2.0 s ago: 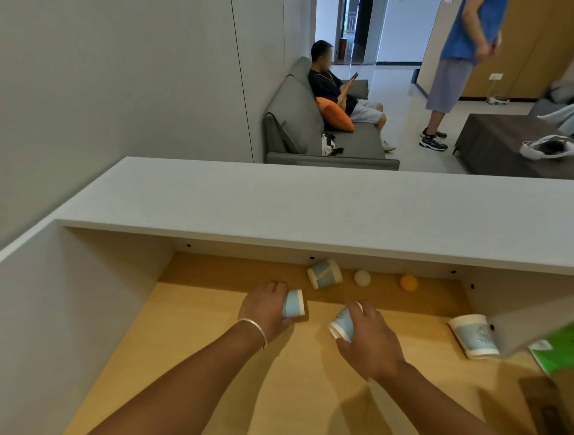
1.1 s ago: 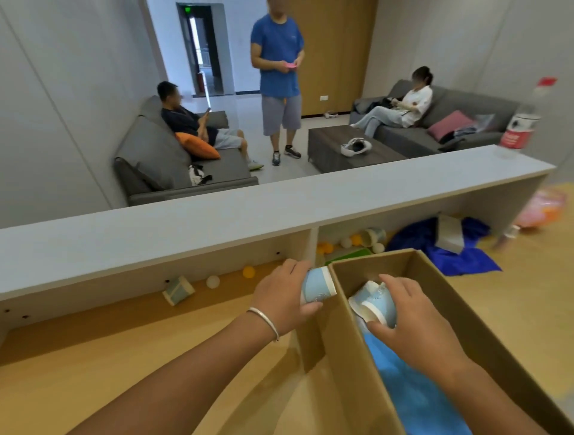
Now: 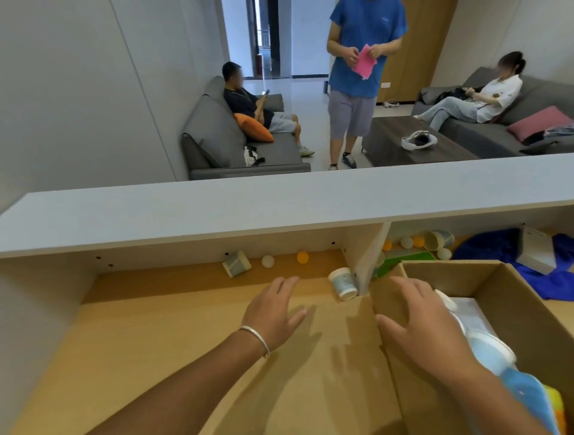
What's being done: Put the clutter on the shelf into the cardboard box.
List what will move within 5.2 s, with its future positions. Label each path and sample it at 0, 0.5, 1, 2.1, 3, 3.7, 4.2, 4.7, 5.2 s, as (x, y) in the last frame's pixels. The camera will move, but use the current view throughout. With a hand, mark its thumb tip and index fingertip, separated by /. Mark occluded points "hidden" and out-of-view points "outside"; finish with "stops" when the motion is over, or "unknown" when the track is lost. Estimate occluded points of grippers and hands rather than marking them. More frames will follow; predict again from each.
light blue paper cup: (237, 264) (237, 264) (238, 262) (242, 291) (458, 302) (440, 335) stops
light blue paper cup: (343, 283) (343, 283) (343, 283) (343, 283) (343, 283) (343, 283) (343, 283) (337, 278) (324, 288)
white ping-pong ball: (267, 261) (267, 261) (267, 261) (276, 287) (536, 359) hidden hidden hidden hidden
left hand: (308, 305)/(299, 271) (235, 298)/(225, 268) (239, 278)/(231, 247) (247, 301)/(232, 275) (482, 328)/(456, 275) (350, 302)/(332, 273) (301, 275)/(290, 252) (309, 280)/(307, 251) (302, 281)/(299, 253)
right hand: (375, 314)/(391, 273) (286, 300)/(299, 263) (278, 281)/(288, 254) (273, 291)/(273, 277) (526, 369)/(526, 331) (430, 309)/(430, 272) (331, 283)/(334, 254) (327, 290)/(335, 270) (318, 296)/(328, 269)

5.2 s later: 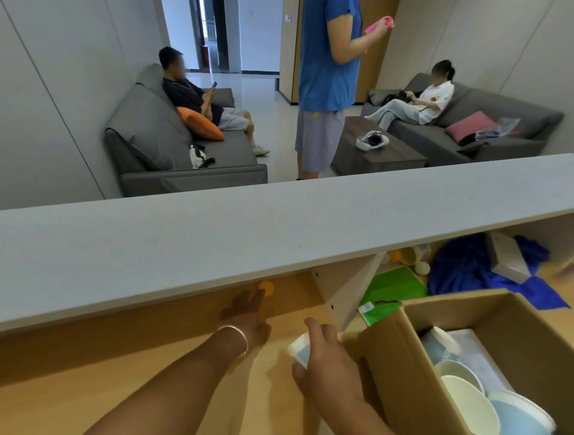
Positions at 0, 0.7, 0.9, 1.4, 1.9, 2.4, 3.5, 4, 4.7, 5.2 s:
light blue paper cup: (304, 350) (536, 414) (542, 416) outside stops
orange ping-pong ball: (265, 288) (299, 330) (357, 350) hidden hidden hidden hidden hidden hidden hidden
open cardboard box: (471, 363) (471, 363) (471, 363) (471, 363) outside outside outside outside stops
light blue paper cup: hidden hidden hidden hidden hidden hidden (420, 321) (420, 321) (430, 327) (485, 284)
dark blue cloth: (457, 265) (457, 265) (457, 265) (457, 265) (457, 265) (457, 265) (457, 265) (457, 265) (450, 281) (497, 275)
left hand: (268, 325)/(263, 286) (310, 343)/(302, 316) (378, 365)/(371, 325) (502, 373)/(483, 318) (455, 326)/(450, 287) (405, 326)/(402, 313) outside (551, 329)/(509, 293) (444, 338)/(418, 305) (502, 300)/(476, 263)
right hand: (294, 358)/(305, 314) outside outside outside outside outside outside (572, 325)/(556, 295) (470, 306)/(454, 283) (509, 293)/(521, 290)

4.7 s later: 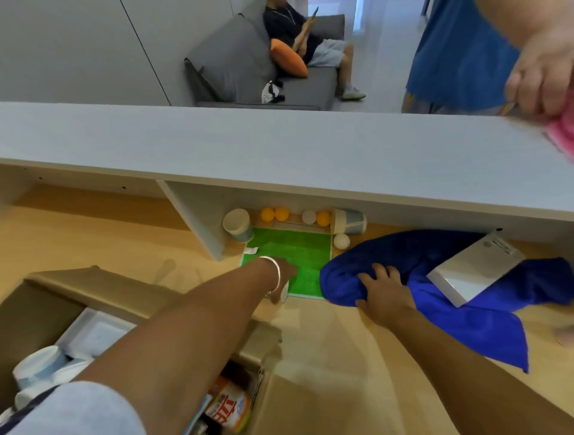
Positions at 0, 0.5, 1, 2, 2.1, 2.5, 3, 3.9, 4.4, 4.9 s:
light blue paper cup: (282, 290) (269, 252) (11, 356) hidden hidden hidden hidden hidden hidden hidden
dark blue cloth: (368, 267) (362, 267) (64, 376) (167, 400) (157, 399) (176, 433) stops
dark blue cloth: (489, 318) (489, 318) (489, 318) (489, 318) (489, 318) (489, 318) (489, 318) (425, 333) (193, 357) (209, 369)
flat white carton: (475, 268) (475, 268) (475, 268) (475, 268) (475, 268) (475, 268) (475, 268) (383, 281) (72, 314) (64, 378)
left hand: (275, 302)/(293, 270) (269, 272)/(278, 228) (14, 390)/(34, 298) (84, 370)/(104, 305) (85, 361)/(103, 297) (224, 326)/(249, 276) (453, 301)/(448, 257) (365, 325)/(358, 256) outside outside
right hand: (358, 297)/(361, 269) (340, 284)/(348, 285) outside (174, 340)/(165, 323) (156, 354)/(146, 348) outside/(252, 426) (504, 338)/(515, 284) (453, 329)/(453, 312) (141, 428)/(143, 386) outside

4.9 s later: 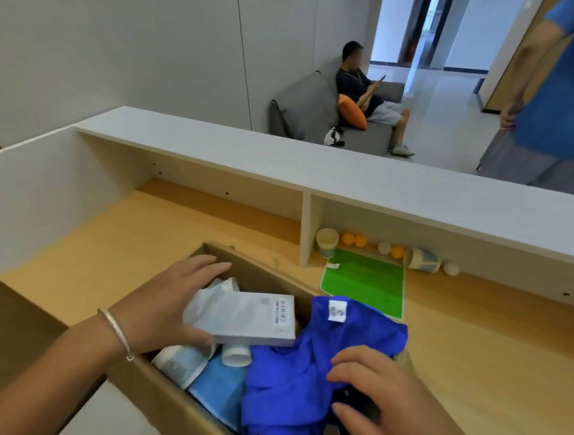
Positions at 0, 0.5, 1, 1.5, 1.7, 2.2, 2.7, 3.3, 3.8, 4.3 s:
open cardboard box: (251, 354) (251, 354) (251, 354) (251, 354) (251, 354) (251, 354) (251, 354) (251, 354) (248, 372) (332, 416)
light blue paper cup: (422, 260) (422, 260) (422, 260) (431, 260) (421, 261) (429, 290) (290, 272) (226, 376) stops
small pink spray bottle: outside outside outside outside outside outside (390, 314) (337, 406) hidden hidden
left hand: (220, 339)/(234, 259) (477, 316)/(483, 267) (537, 323)/(539, 284) (467, 272)/(444, 257) (440, 275)/(437, 251) (440, 300)/(440, 280) (308, 302)/(306, 260) (188, 298)/(186, 252) (182, 289)/(178, 277) (223, 346)/(244, 305)
right hand: (330, 411)/(327, 384) (571, 411)/(569, 384) outside outside outside outside (391, 325)/(395, 279) (336, 408)/(346, 359) (363, 420)/(376, 354) outside/(506, 392)

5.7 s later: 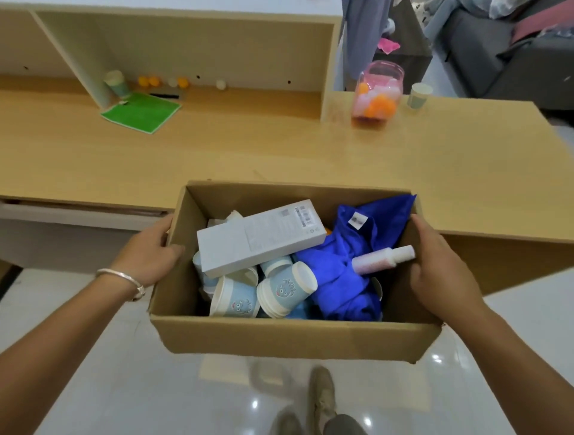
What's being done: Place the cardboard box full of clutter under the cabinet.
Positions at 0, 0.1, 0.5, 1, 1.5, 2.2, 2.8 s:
open cardboard box: (291, 272) (296, 292) (307, 340) (308, 330) (300, 316) (300, 286) (301, 282)
left hand: (183, 245)/(196, 222) (191, 267)/(204, 243) (229, 323)/(236, 297) (256, 323)/(255, 304) (262, 307)/(259, 298) (260, 277)/(261, 267) (264, 277)/(260, 271)
right hand: (419, 264)/(414, 213) (422, 289)/(415, 236) (393, 328)/(392, 299) (364, 326)/(362, 310) (341, 317)/(342, 308) (338, 282)/(337, 273) (333, 281)/(337, 265)

